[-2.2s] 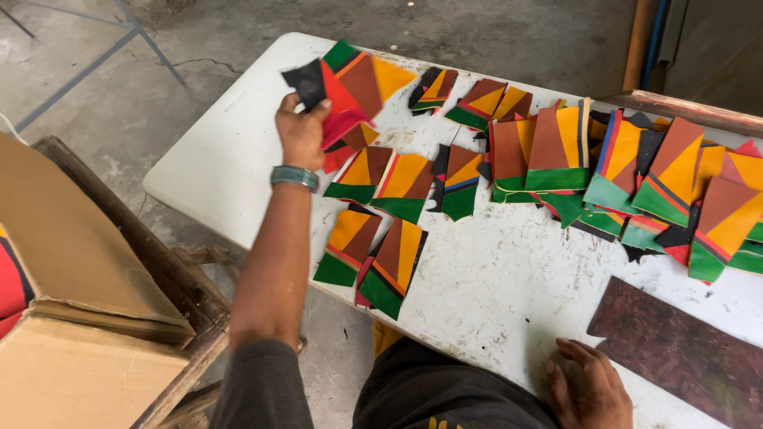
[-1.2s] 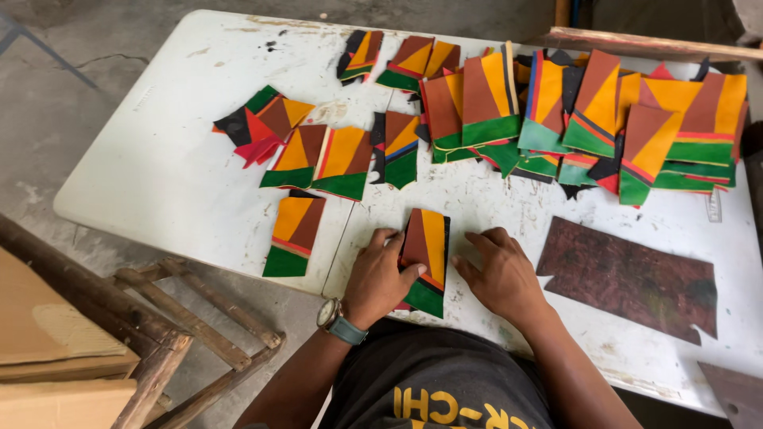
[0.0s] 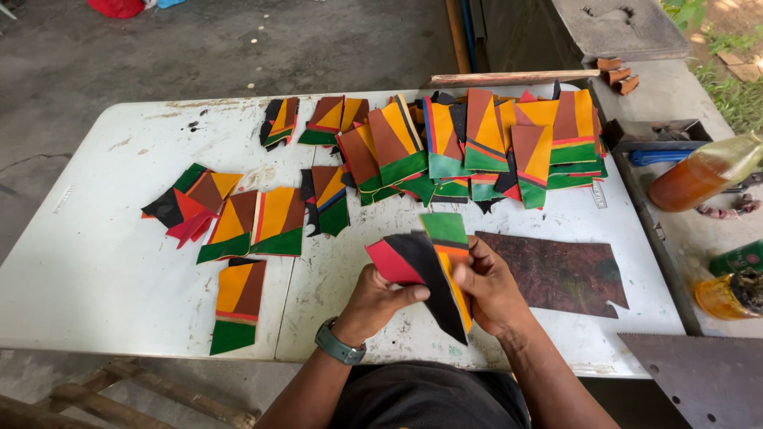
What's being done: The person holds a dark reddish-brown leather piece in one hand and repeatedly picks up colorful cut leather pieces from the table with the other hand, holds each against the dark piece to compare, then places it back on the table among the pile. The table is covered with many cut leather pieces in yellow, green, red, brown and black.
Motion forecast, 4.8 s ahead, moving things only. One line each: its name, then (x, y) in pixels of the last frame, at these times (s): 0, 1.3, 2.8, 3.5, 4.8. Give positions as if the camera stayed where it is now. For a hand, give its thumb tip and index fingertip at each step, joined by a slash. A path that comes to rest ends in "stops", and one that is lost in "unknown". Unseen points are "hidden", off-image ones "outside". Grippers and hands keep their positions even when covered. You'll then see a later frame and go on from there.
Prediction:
yellow, brown and green leather piece: (451, 265) hidden (456, 270) (461, 279) (462, 309)
red and black leather piece: (417, 274) (417, 231) (320, 200) (357, 193) (373, 223)
dark reddish-brown leather piece: (551, 274) (485, 282) (401, 216) (439, 217) (476, 258)
left hand: (422, 293)/(424, 276) (388, 235)/(415, 233) (337, 237)/(335, 215) (372, 232)/(373, 210) (383, 258)/(385, 236)
right hand: (455, 272)/(450, 246) (495, 259)/(489, 247) (457, 280)/(472, 241) (455, 262)/(449, 251) (495, 278)/(490, 263)

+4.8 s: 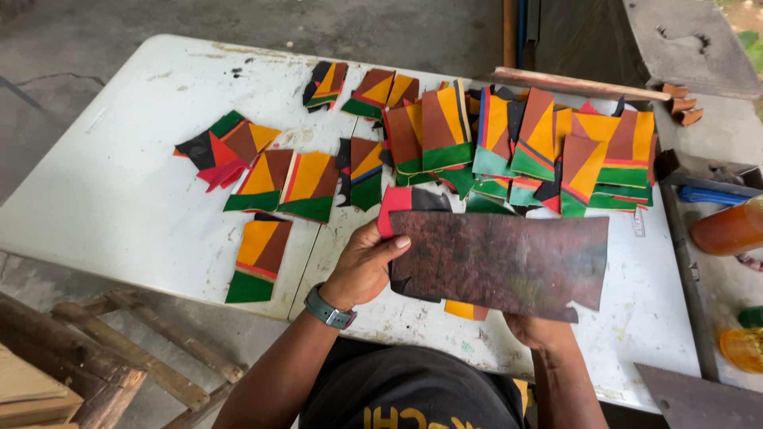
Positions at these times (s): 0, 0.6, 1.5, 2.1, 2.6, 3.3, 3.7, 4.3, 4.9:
yellow, brown and green leather piece: (467, 307) (499, 235) (487, 238) (460, 334) (486, 226) (477, 315) (486, 316) stops
red and black leather piece: (405, 205) (417, 239) (406, 226) (405, 223) (408, 223) (407, 210) (406, 200) (400, 199) (409, 201)
dark reddish-brown leather piece: (498, 261) (505, 327) (482, 300) (488, 287) (487, 283) (481, 261) (479, 251) stops
left hand: (405, 242)/(412, 221) (407, 269)/(419, 255) (398, 261)/(407, 242) (400, 260)/(408, 240) (405, 261)/(413, 241) (406, 252)/(412, 232) (405, 242)/(409, 223) (398, 239)/(403, 225) (369, 214)/(401, 204)
right hand: (507, 284)/(505, 269) (511, 240)/(493, 228) (525, 262)/(518, 238) (516, 271)/(503, 252) (533, 261)/(514, 246) (525, 258)/(508, 248) (512, 291)/(508, 262) (499, 281)/(503, 255) (502, 278)/(507, 254)

